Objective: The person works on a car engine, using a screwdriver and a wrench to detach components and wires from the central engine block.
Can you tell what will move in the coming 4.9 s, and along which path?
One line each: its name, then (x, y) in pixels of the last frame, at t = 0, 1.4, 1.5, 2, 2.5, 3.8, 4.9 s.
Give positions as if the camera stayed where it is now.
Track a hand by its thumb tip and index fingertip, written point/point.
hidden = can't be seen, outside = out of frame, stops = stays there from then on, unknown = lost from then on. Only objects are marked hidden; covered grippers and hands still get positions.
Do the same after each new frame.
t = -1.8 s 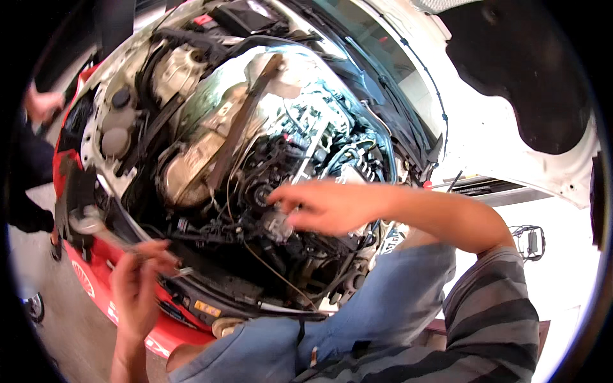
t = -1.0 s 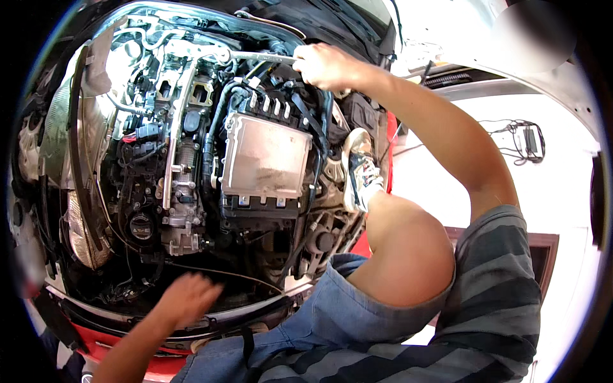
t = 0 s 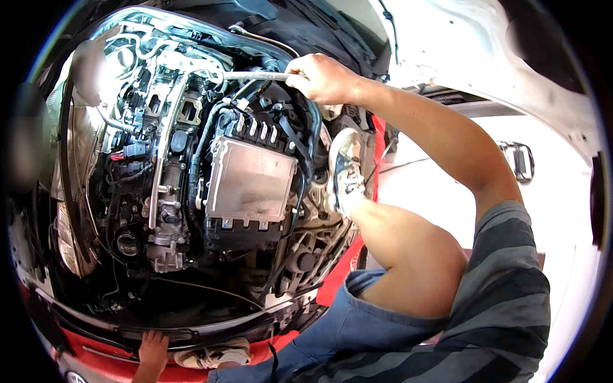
silver combination wrench: (266, 76) (186, 55) (183, 57) (176, 59) (176, 54) (245, 252) (252, 248)
left hand: (166, 351)/(166, 342) (174, 355)/(166, 367) (175, 356)/(166, 367) (179, 358)/(170, 366) (178, 350)/(172, 356) (217, 254)/(228, 250) (229, 250)/(239, 244)
right hand: (291, 81)/(292, 82) (179, 44)/(170, 49) (174, 48)/(166, 52) (165, 48)/(161, 48) (162, 51)/(166, 45) (192, 86)/(186, 85) (203, 78)/(187, 82)

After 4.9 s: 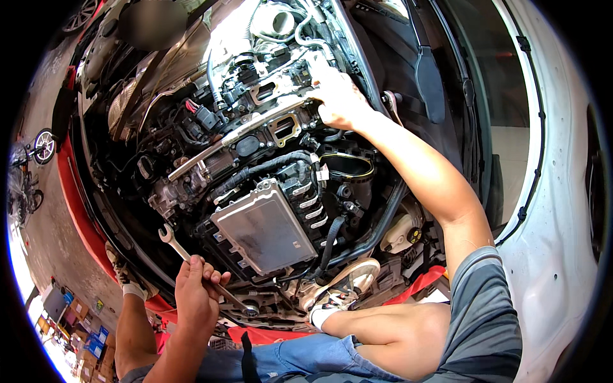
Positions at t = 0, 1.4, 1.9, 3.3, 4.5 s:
silver combination wrench: (206, 273) (208, 275) (208, 275) (212, 277) (409, 74)
left hand: (192, 255)/(202, 261) (196, 258)/(203, 263) (194, 258)/(202, 264) (196, 260)/(208, 263) (280, 215)/(271, 189)
right hand: (328, 104)/(314, 92) (317, 108)/(315, 97) (320, 100)/(314, 80) (328, 112)/(322, 99) (408, 80)/(406, 80)

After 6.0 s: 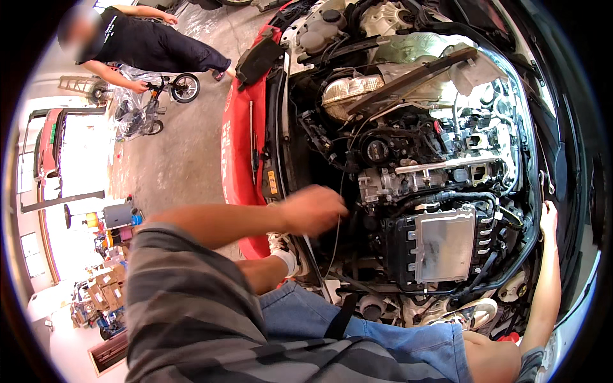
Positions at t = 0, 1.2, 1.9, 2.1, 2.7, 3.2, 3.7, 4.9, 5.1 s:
ratchet wrench with dark handle: hidden (539, 251) (530, 257) (513, 256) (489, 257) (494, 275) (533, 288) (474, 217) (500, 172)
long socket extension bar: (252, 142) (253, 128) (236, 116) (236, 109) (414, 162) (428, 171) (494, 210) (454, 128) (456, 130)
left hand: (331, 222)/(342, 212) (256, 154)/(253, 155) (236, 132)/(235, 139) (231, 134)/(235, 142) (356, 138)/(343, 138) (381, 141)/(346, 135) (475, 184)/(451, 181) (492, 105)/(464, 152) (500, 123)/(484, 168)
right hand: (544, 202)/(545, 200) (545, 231)/(527, 251) (542, 247)/(519, 251) (564, 244)/(529, 230) (527, 215)/(478, 240) (516, 256)/(481, 259) (531, 257)/(530, 244) (476, 136)/(464, 153) (465, 152)/(488, 173)

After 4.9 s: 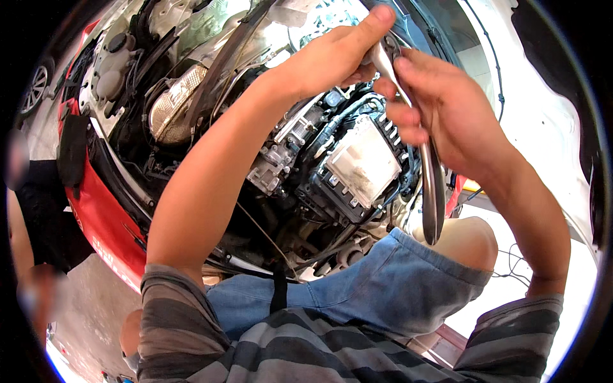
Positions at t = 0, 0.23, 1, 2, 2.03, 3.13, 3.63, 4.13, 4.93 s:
ratchet wrench with dark handle: (418, 129) (410, 74) (389, 39) (450, 65) (451, 64) (418, 39) (418, 47) (419, 56) (460, 100)
long socket extension bar: (369, 59) (364, 60) (353, 61) (373, 81) (374, 80) (361, 69) (340, 74) (380, 67) (364, 68)
left hand: (393, 17)/(368, 77) (414, 32)/(392, 79) (346, 75)/(346, 65) (293, 93)/(294, 88) (293, 91)/(293, 87) (356, 20)/(369, 41) (371, 27)/(368, 52) (380, 76)/(371, 62) (347, 77)/(350, 72)
right hand: (397, 56)/(386, 79) (384, 78)/(407, 83) (389, 42)/(380, 27) (423, 63)/(440, 71) (423, 61)/(440, 70) (392, 38)/(415, 50) (368, 36)/(372, 24) (409, 51)/(410, 38) (385, 41)/(414, 72)

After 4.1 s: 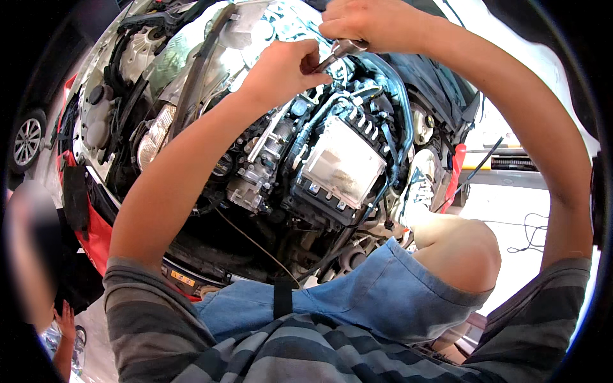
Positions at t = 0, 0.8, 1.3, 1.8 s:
ratchet wrench with dark handle: (354, 44) (409, 77) (342, 42) (388, 54)
long socket extension bar: (321, 67) (308, 73) (302, 88) (325, 82)
left hand: (326, 76)/(315, 65) (298, 85)/(302, 79) (269, 117)/(278, 98) (266, 109)/(266, 104)
right hand: (342, 43)/(340, 29) (308, 42)/(356, 62) (324, 66)/(331, 48) (360, 69)/(373, 61)

